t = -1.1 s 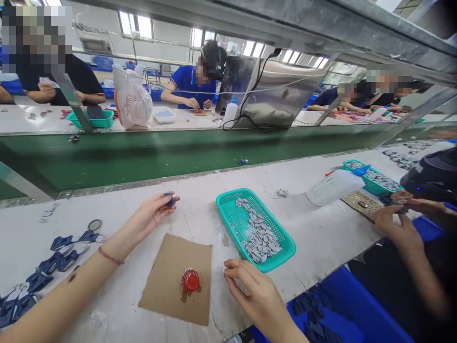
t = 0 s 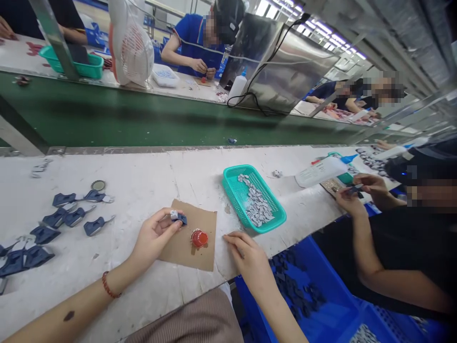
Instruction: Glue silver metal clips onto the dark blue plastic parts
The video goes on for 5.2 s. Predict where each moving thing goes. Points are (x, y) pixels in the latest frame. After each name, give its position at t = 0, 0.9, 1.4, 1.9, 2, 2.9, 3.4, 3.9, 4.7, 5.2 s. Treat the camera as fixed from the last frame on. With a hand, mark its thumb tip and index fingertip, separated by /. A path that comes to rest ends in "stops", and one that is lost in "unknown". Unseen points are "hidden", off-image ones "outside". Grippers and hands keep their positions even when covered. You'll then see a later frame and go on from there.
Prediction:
dark blue plastic part: (179, 217) (176, 217) (183, 228) (184, 228) (187, 227) (133, 197) hidden hidden (115, 201) (115, 201)
dark blue plastic part: (233, 141) (233, 141) (233, 141) (233, 141) (233, 141) (233, 141) (233, 141) (175, 136) (179, 210) (183, 215)
small silver clip: (224, 237) (204, 232) (197, 225) (195, 230) (197, 230) hidden hidden hidden hidden hidden
small silver clip: hidden hidden hidden hidden hidden (244, 176) (242, 181) (242, 244) (231, 246) (228, 246)
left hand: (182, 219)/(182, 215) (183, 221)/(183, 217) (193, 230)/(192, 227) (194, 232)/(193, 226) (194, 232)/(194, 224) (139, 198)/(134, 193) (166, 157)/(164, 153) (179, 138)/(179, 135) (185, 210)/(184, 206) (187, 219)/(187, 214)
right hand: (232, 241)/(222, 240) (206, 232)/(203, 233) (199, 228)/(198, 223) (195, 232)/(195, 232) (196, 232)/(197, 231) (247, 181)/(242, 178) (244, 181)/(239, 179) (246, 242)/(242, 243) (235, 250)/(230, 249) (232, 247)/(227, 247)

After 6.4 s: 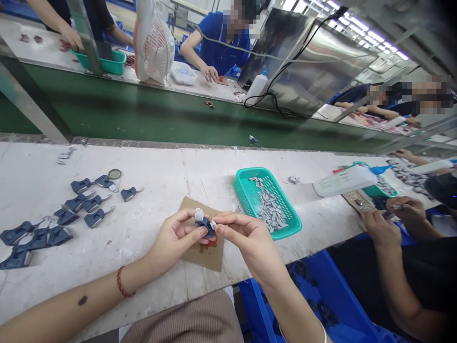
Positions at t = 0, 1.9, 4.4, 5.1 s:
dark blue plastic part: (204, 224) hidden hidden (125, 186)
dark blue plastic part: (254, 141) (254, 141) (229, 209) (230, 212)
small silver clip: hidden hidden (250, 250) (218, 237)
right hand: (216, 226)/(215, 221) (267, 203)/(260, 205) (252, 255)/(248, 250) (221, 240)/(216, 240)

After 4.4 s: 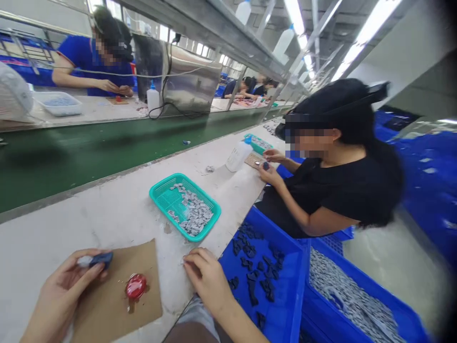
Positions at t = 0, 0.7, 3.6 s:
small silver clip: (184, 260) (133, 279) hidden
left hand: (104, 260)/(100, 253) (105, 263)/(106, 251) (58, 210)/(41, 227)
right hand: (187, 264)/(181, 262) (138, 280)/(132, 285) (198, 203)/(192, 207)

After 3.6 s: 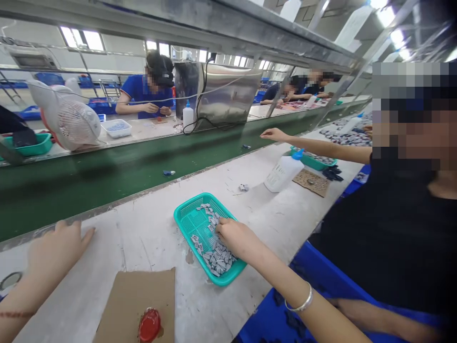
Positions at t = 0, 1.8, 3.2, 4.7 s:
dark blue plastic part: (169, 172) (119, 264) (98, 283) (90, 315)
small silver clip: hidden (206, 320) (136, 323) (88, 325)
left hand: (93, 226)/(80, 240) (126, 266)/(129, 256) (99, 284)/(102, 277) (88, 321)/(86, 309)
right hand: (223, 232)/(217, 235) (213, 325)/(205, 321) (139, 323)/(135, 328) (87, 333)/(94, 320)

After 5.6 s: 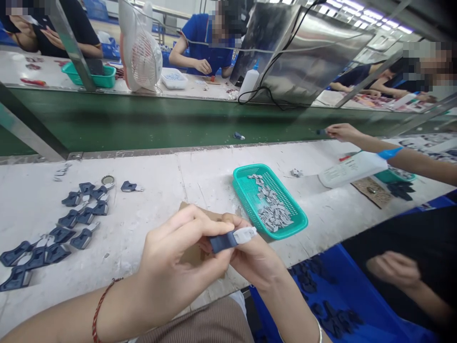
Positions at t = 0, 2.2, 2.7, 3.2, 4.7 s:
dark blue plastic part: (231, 239) hidden hidden hidden (153, 194)
dark blue plastic part: (239, 136) (209, 137) hidden hidden (255, 200)
left hand: (226, 243)/(236, 230) (213, 137)/(213, 143) unknown

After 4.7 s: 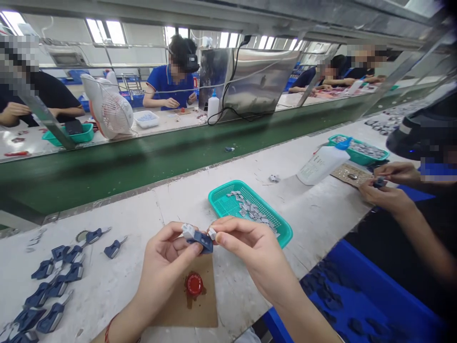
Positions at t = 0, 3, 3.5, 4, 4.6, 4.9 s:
dark blue plastic part: (198, 237) hidden (121, 237) stops
dark blue plastic part: (230, 149) (191, 161) (171, 220) (163, 238) (158, 237) (158, 238)
small silver clip: hidden hidden (243, 265) (240, 267) (190, 282) (189, 281)
left hand: (200, 240)/(197, 235) (191, 164)/(193, 165) (169, 224)/(166, 220) (164, 239)/(162, 236) stops

